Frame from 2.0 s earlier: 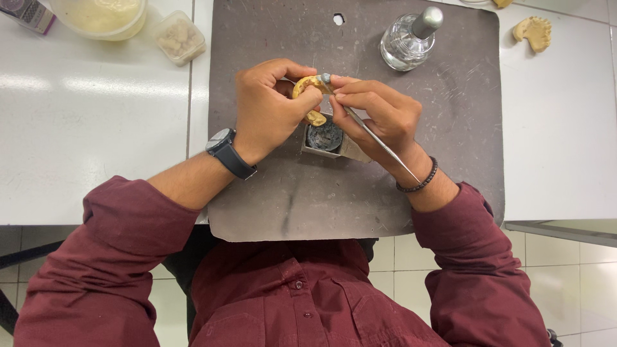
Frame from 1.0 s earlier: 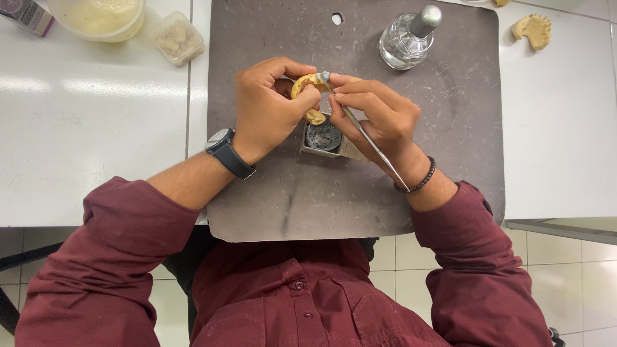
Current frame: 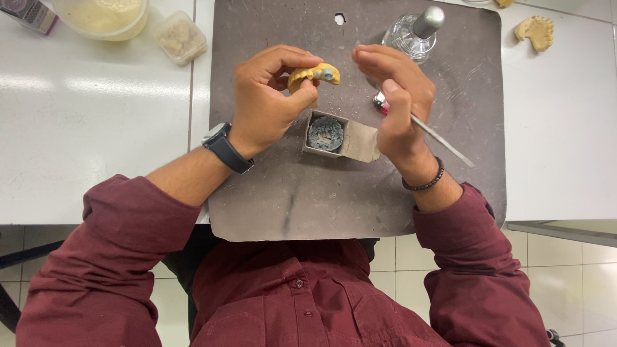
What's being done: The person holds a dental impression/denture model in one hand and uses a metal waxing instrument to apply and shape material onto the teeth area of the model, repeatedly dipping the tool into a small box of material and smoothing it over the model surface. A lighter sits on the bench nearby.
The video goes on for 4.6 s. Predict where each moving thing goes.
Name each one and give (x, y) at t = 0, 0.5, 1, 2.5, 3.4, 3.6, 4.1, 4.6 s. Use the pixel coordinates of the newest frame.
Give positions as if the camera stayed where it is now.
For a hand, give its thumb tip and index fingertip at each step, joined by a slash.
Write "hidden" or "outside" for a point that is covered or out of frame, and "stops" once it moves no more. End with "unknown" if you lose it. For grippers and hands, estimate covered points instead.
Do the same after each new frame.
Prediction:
metal waxing instrument: (420, 123) (376, 119) (373, 134) (362, 139) (363, 140) (360, 138) (361, 137) (410, 120)
right hand: (392, 79)/(366, 61) (344, 86)/(350, 79) (335, 98)/(347, 103) (329, 99)/(339, 102) (329, 99)/(340, 101) (331, 99)/(340, 99) (330, 98)/(339, 98) (382, 71)/(366, 52)

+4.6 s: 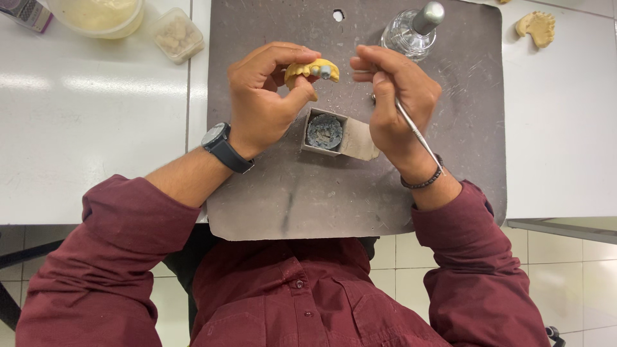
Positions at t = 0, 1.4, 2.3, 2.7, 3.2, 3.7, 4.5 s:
yellow dental model with blue wax teeth: (307, 73) (307, 79) (305, 84) stops
metal waxing instrument: (409, 120) (369, 133) (359, 135) (357, 137) (358, 139) (359, 140) (353, 141)
left hand: (309, 74)/(316, 56) (313, 79)/(305, 69) (313, 85)/(303, 76) stops
right hand: (381, 70)/(365, 52) (337, 95)/(351, 94) (329, 96)/(340, 101) (326, 98)/(339, 102) stops

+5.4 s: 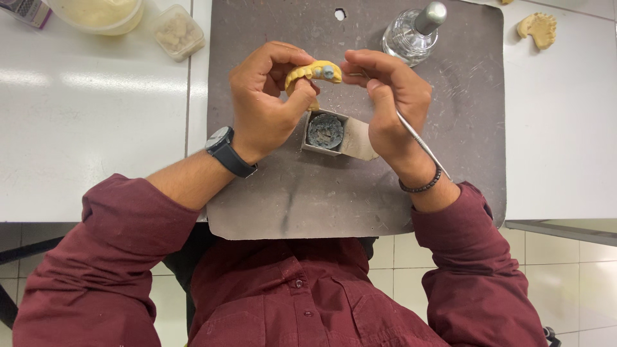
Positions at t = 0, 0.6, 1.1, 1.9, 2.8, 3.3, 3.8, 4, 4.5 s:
yellow dental model with blue wax teeth: (307, 75) (306, 75) (306, 75) (316, 75) (319, 76) (318, 75) (312, 79) stops
metal waxing instrument: (406, 125) (368, 145) (378, 135) (380, 126) stops
left hand: (307, 78)/(308, 62) (311, 78)/(307, 64) (308, 76)/(306, 63) (308, 64)/(312, 57) (314, 71)/(313, 63) (318, 80)/(321, 62) (315, 77)/(320, 66) (318, 80)/(322, 66) (321, 81)/(324, 67)
right hand: (374, 80)/(360, 57) (356, 102)/(335, 79) (367, 92)/(352, 73) (339, 84)/(346, 66) (343, 82)/(347, 64) (345, 80)/(349, 60) (340, 89)/(346, 73) stops

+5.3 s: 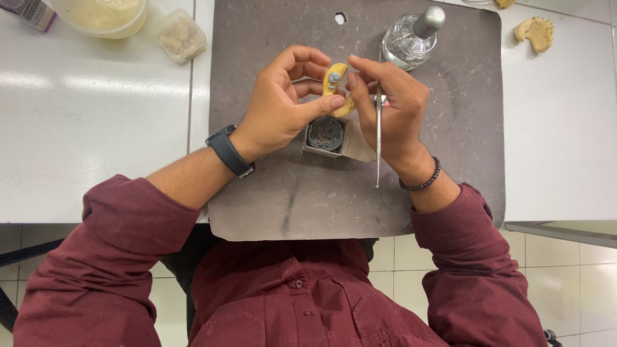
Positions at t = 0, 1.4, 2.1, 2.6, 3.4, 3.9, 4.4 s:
yellow dental model with blue wax teeth: (334, 91) (339, 83) (345, 78) (344, 79) (343, 96) (338, 93) (336, 82)
metal waxing instrument: (379, 120) (374, 115) (376, 104) (374, 105) (374, 118) (369, 118) (368, 110)
left hand: (337, 100)/(329, 60) (339, 96)/(325, 70) (339, 103)/(317, 76) (338, 103)/(322, 79) (340, 122)/(337, 45) (339, 114)/(338, 57) (336, 106)/(332, 42)
right hand: (352, 75)/(353, 57) (345, 93)/(348, 69) (343, 86)/(353, 73) (341, 85)/(354, 75) (348, 95)/(349, 74) (336, 100)/(343, 74) (338, 92)/(348, 74)

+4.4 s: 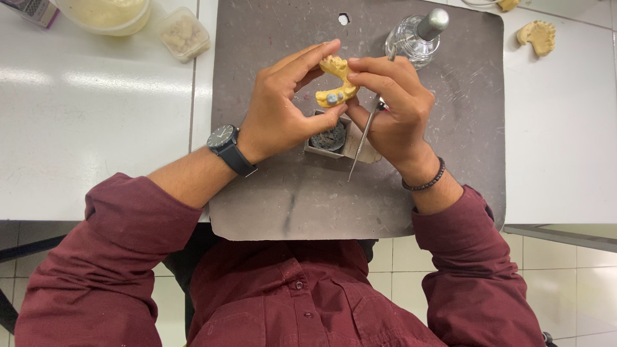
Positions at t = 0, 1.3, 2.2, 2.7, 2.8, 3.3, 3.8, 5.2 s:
yellow dental model with blue wax teeth: (340, 84) (326, 83) (323, 84) (323, 85) (323, 85) (321, 87) (320, 91) (306, 80)
metal waxing instrument: (372, 112) (384, 127) (374, 131) (373, 132) (373, 133) (370, 133) (367, 136) (391, 108)
left hand: (339, 108)/(337, 44) (324, 82)/(325, 67) (318, 90)/(328, 70) (317, 93)/(330, 71) (318, 92)/(330, 73) (316, 93)/(328, 73) (314, 94)/(328, 77) (312, 76)/(324, 71)
right hand: (341, 94)/(352, 76) (352, 87)/(352, 64) (343, 93)/(352, 78) (343, 96)/(357, 87) (343, 97)/(358, 88) (339, 98)/(355, 88) (333, 104)/(346, 87) (348, 91)/(350, 81)

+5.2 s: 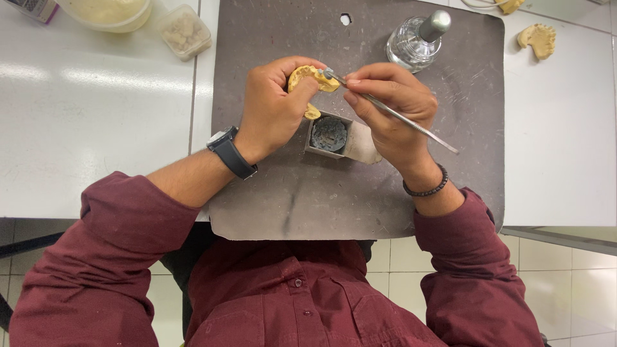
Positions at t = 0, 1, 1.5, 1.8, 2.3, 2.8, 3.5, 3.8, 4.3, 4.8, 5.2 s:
yellow dental model with blue wax teeth: (308, 82) (316, 84) (316, 84) (314, 86) (318, 93) (316, 93) (314, 92) (308, 91) (306, 92) (310, 91) (314, 83)
metal waxing instrument: (391, 112) (395, 124) (395, 125) (392, 129) (392, 131) (389, 132) (386, 136) (386, 135) (375, 137) (384, 138) (434, 127)
left hand: (313, 79)/(325, 74) (316, 78)/(333, 81) (315, 79)/(333, 83) (315, 83)/(330, 79) (311, 84)/(331, 88) (309, 83)/(329, 87) (306, 83)/(328, 86) (307, 82)/(322, 83) (304, 83)/(319, 81) (304, 83)/(326, 80) (301, 84)/(330, 66)
right hand: (349, 94)/(351, 84) (349, 97)/(360, 98) (347, 97)/(360, 98) (346, 98)/(361, 99) (345, 103)/(359, 104) (342, 104)/(355, 106) (342, 107)/(354, 108) (339, 106)/(355, 107) (336, 107)/(349, 108) (339, 111)/(354, 113) (392, 93)/(375, 79)

